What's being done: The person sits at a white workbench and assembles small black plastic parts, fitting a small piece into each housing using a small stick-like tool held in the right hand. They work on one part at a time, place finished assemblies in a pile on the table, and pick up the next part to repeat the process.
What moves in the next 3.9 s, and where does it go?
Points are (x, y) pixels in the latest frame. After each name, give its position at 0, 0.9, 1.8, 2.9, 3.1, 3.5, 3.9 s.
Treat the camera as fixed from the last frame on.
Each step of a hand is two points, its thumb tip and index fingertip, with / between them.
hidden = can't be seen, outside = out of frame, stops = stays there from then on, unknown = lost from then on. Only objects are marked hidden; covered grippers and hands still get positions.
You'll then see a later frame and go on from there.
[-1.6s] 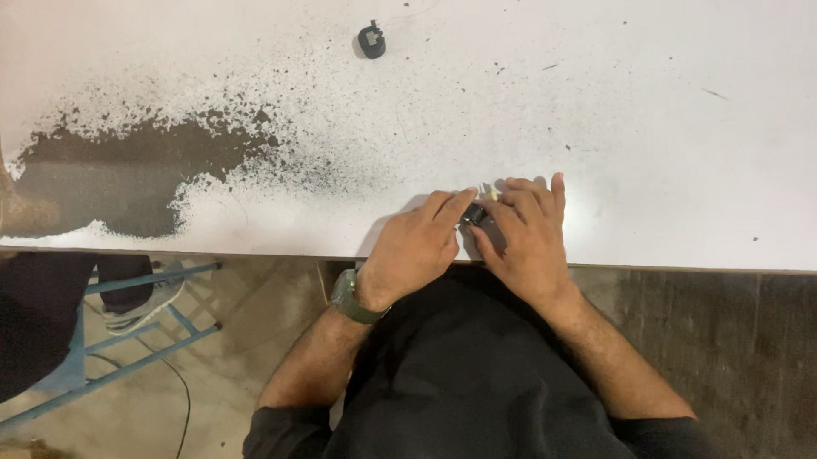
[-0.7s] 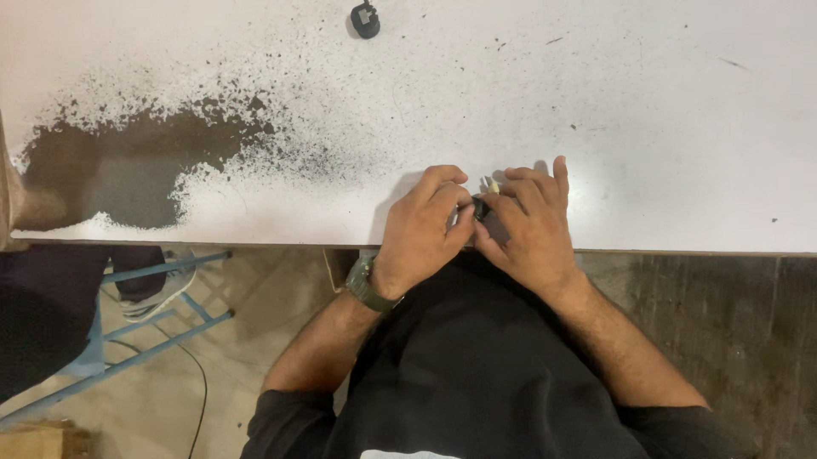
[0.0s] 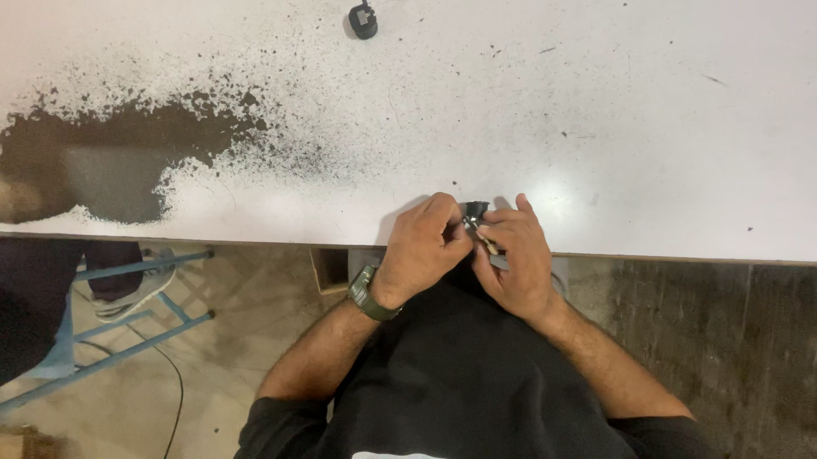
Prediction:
small cream-handled tool: (488, 241) (554, 182) (494, 180) (495, 244) (495, 242) (494, 245) (489, 250)
round black plastic housing: (474, 212) (603, 106) stops
round black plastic housing: (363, 20) (363, 20) (474, 200) (478, 208) stops
left hand: (461, 226)/(450, 223) (387, 59)/(340, 4) (448, 226)/(449, 210) (464, 230)/(466, 217) (464, 229)/(468, 220) (466, 222)/(466, 216) (462, 223)/(462, 216)
right hand: (479, 243)/(483, 230) (556, 187)/(561, 172) (470, 217)/(483, 189) (483, 236)/(488, 226) (483, 235)/(487, 226) (482, 238)/(485, 227) (485, 241)/(484, 236)

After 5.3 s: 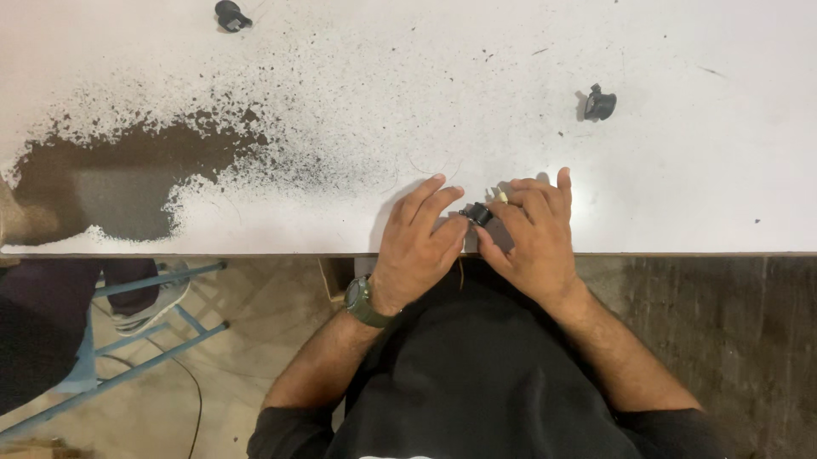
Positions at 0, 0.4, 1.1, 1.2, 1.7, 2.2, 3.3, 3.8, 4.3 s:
small cream-handled tool: (502, 196) (498, 199) (500, 248) (500, 248) (560, 178) (480, 207) (547, 175) (488, 191) (510, 197)
round black plastic housing: (479, 214) (476, 218) (482, 219) (482, 219) (531, 166) (563, 138) stops
round black plastic housing: (230, 17) (230, 17) (230, 17) (230, 17) (230, 17) (230, 17) (460, 167) (469, 212) (482, 216)
round black plastic housing: hidden hidden hidden hidden hidden (124, 58) (389, 137) (396, 142) (396, 142)
left hand: (461, 228)/(460, 222) (458, 220)/(455, 214) (473, 230)/(463, 226) (472, 230)/(463, 226) (452, 209)/(447, 205) (344, 120)/(328, 82) (446, 172)/(458, 153) (458, 224)/(457, 196) (468, 228)/(469, 224)
right hand: (481, 233)/(489, 206) (483, 236)/(488, 209) (489, 242)/(491, 231) (489, 243)/(490, 231) (549, 184)/(552, 170) (484, 215)/(486, 196) (548, 199)/(537, 188) (473, 235)/(477, 201) (485, 235)/(494, 204)

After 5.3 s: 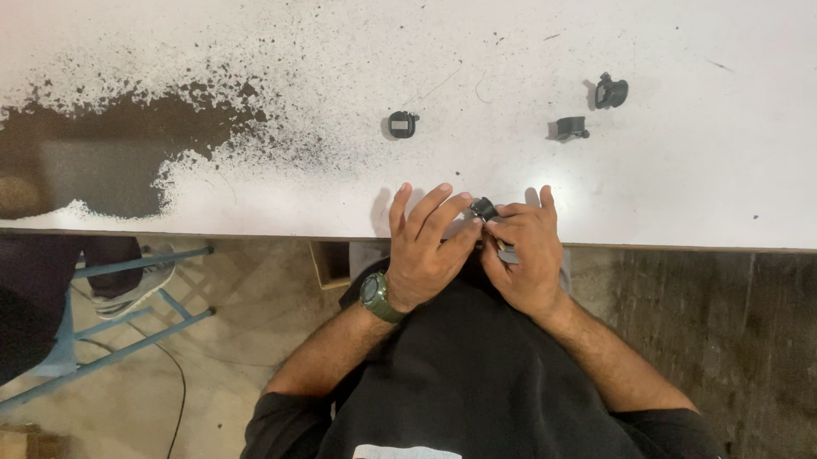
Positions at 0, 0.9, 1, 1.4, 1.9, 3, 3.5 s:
small cream-handled tool: (497, 244) (500, 243) (500, 243) (500, 243) (492, 240) (501, 192) (502, 189)
left hand: (475, 226)/(475, 225) (469, 229)/(471, 220) (472, 229)/(475, 219) (467, 221)/(465, 214) (466, 224)/(468, 214) (462, 221)/(461, 214) (459, 216)/(453, 210)
right hand: (488, 235)/(491, 228) (490, 234)/(494, 228) (490, 234)/(493, 227) (490, 234)/(493, 229) (486, 232)/(484, 230) (478, 226)/(489, 200) (481, 229)/(490, 200)

